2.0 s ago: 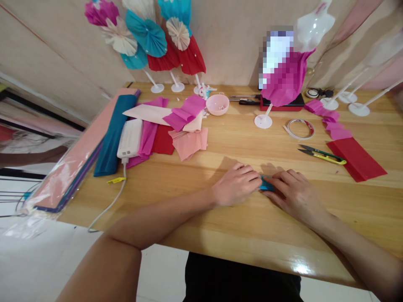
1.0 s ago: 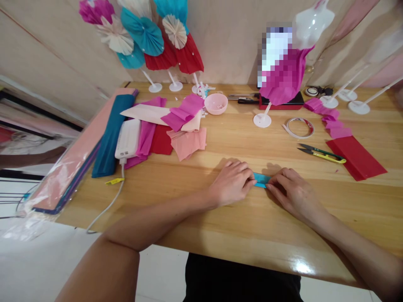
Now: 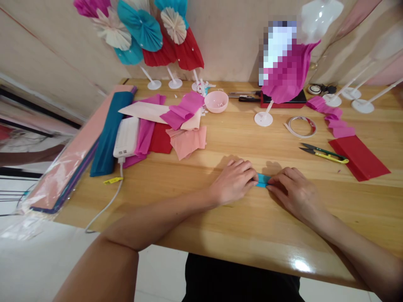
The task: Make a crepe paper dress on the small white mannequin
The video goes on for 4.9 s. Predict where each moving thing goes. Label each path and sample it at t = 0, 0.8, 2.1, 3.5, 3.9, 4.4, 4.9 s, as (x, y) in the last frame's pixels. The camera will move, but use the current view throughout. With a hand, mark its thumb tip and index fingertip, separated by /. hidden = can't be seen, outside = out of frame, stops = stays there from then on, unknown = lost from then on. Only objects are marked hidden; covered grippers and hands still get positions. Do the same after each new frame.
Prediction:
left hand: (258, 182)/(256, 182) (260, 186)/(256, 182) (260, 185)/(254, 181) (263, 191)/(259, 185) (263, 191)/(259, 184) (260, 188)/(258, 183) (260, 186)/(256, 183)
right hand: (271, 186)/(272, 184) (269, 188)/(270, 187) (266, 190)/(265, 183) (267, 189)/(265, 189) stops

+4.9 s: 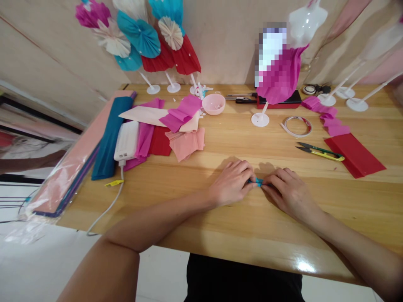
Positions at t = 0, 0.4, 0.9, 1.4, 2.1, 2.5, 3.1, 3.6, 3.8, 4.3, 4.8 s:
left hand: (257, 185)/(254, 182) (254, 180)/(251, 180) (254, 180)/(250, 180) (254, 179)/(249, 179) (254, 179)/(249, 180) (262, 192)/(256, 179) (259, 190)/(254, 184) (260, 194)/(256, 183) (262, 195)/(257, 187) (259, 191)/(254, 186) (260, 189)/(251, 184)
right hand: (265, 188)/(265, 186) (267, 185)/(270, 185) (267, 184)/(271, 186) (267, 184)/(270, 186) (267, 185)/(273, 188) (268, 187)/(273, 188) (266, 189)/(272, 191) (267, 191)/(265, 190) (266, 191)/(266, 190) (267, 191)/(266, 192) (266, 188)/(267, 187)

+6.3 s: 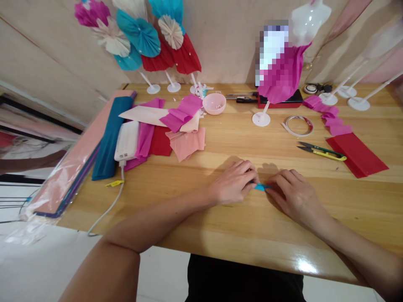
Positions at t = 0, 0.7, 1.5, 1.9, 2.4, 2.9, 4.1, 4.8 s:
small blue crepe paper piece: (260, 187) (259, 186) (258, 186) (257, 186) (263, 188) (263, 188) (261, 186) (270, 186)
left hand: (255, 184)/(257, 184) (256, 185)/(256, 183) (260, 191)/(259, 183) (260, 189)/(259, 185) (262, 189)/(258, 186) (263, 190)/(258, 184) (265, 190)/(262, 184) (256, 184)/(262, 183)

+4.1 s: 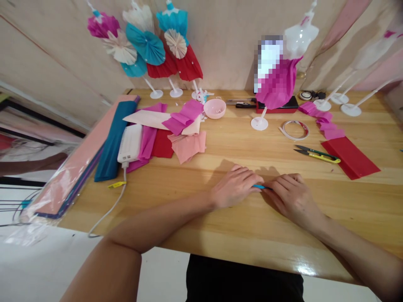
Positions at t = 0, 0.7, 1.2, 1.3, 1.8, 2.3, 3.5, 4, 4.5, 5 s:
small blue crepe paper piece: (259, 187) (268, 186) (266, 171) (268, 176) (269, 178) (275, 191) (271, 195) (266, 192) (261, 188) (262, 187)
left hand: (263, 190)/(260, 185) (254, 185)/(260, 184) (250, 172)/(249, 172) (252, 175)/(251, 175) (254, 180)/(253, 179) (256, 189)/(256, 193) (259, 195)/(257, 195) (260, 194)/(257, 196) (266, 199)/(263, 185) (264, 191)/(258, 188)
right hand: (266, 191)/(265, 188) (267, 188)/(271, 188) (287, 171)/(281, 171) (285, 174)/(279, 177) (273, 190)/(270, 186) (267, 220)/(261, 211) (262, 205)/(264, 187) (272, 194)/(269, 192) (271, 191)/(269, 190) (275, 190)/(267, 189)

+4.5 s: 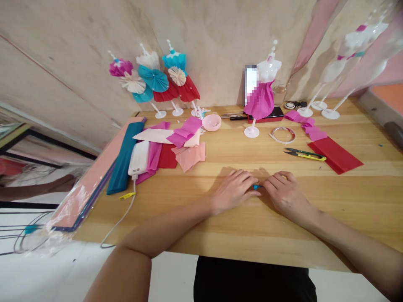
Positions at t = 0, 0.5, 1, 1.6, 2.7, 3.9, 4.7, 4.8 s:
small blue crepe paper piece: (256, 187) (257, 186) (257, 183) (259, 185) (257, 179) stops
thin white tape roll: (283, 134) (283, 134) (283, 134) (283, 134) (283, 134) (283, 135) (305, 117) (304, 113)
left hand: (261, 195)/(258, 183) (258, 189)/(254, 187) (256, 186)/(251, 184) (258, 189)/(255, 184) (250, 180)/(249, 179) (238, 168)/(241, 162) (275, 128)/(275, 127) (276, 123)/(272, 124)
right hand: (264, 189)/(263, 188) (268, 187)/(262, 187) (267, 185)/(263, 185) (266, 188)/(263, 188) (268, 179)/(266, 178) (284, 140)/(286, 137) (294, 136)/(289, 134) (292, 130)/(291, 127)

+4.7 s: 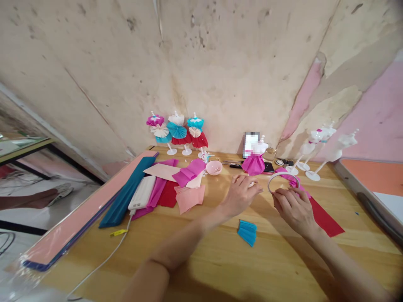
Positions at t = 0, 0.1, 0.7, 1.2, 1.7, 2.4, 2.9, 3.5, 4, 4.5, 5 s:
white mannequin with magenta skirt: (254, 163) (254, 163) (254, 163) (257, 163) (256, 163) (256, 170) (255, 176) (255, 178) (264, 166) (257, 172) (259, 179)
short white tape strip: hidden hidden (258, 157) (259, 157) (258, 156) (262, 160) (264, 164) (264, 166) (270, 160) (263, 164) (265, 165)
left hand: (261, 192)/(261, 190) (261, 189)/(260, 187) (254, 157)/(254, 159) (254, 157)/(253, 158) (254, 156)/(254, 158) (256, 159)/(253, 161) (261, 162)/(255, 162) (261, 163)/(252, 159) (274, 172)/(268, 158) (266, 166)/(257, 157) (269, 169)/(262, 160)
right hand: (277, 199)/(273, 197) (275, 194)/(274, 191) (269, 159)/(270, 158) (269, 158)/(267, 154) (267, 157)/(266, 155) (270, 162)/(267, 162) (272, 166)/(268, 167) (273, 167)/(268, 168) (277, 165)/(275, 165) (272, 170)/(268, 167) (274, 169)/(273, 169)

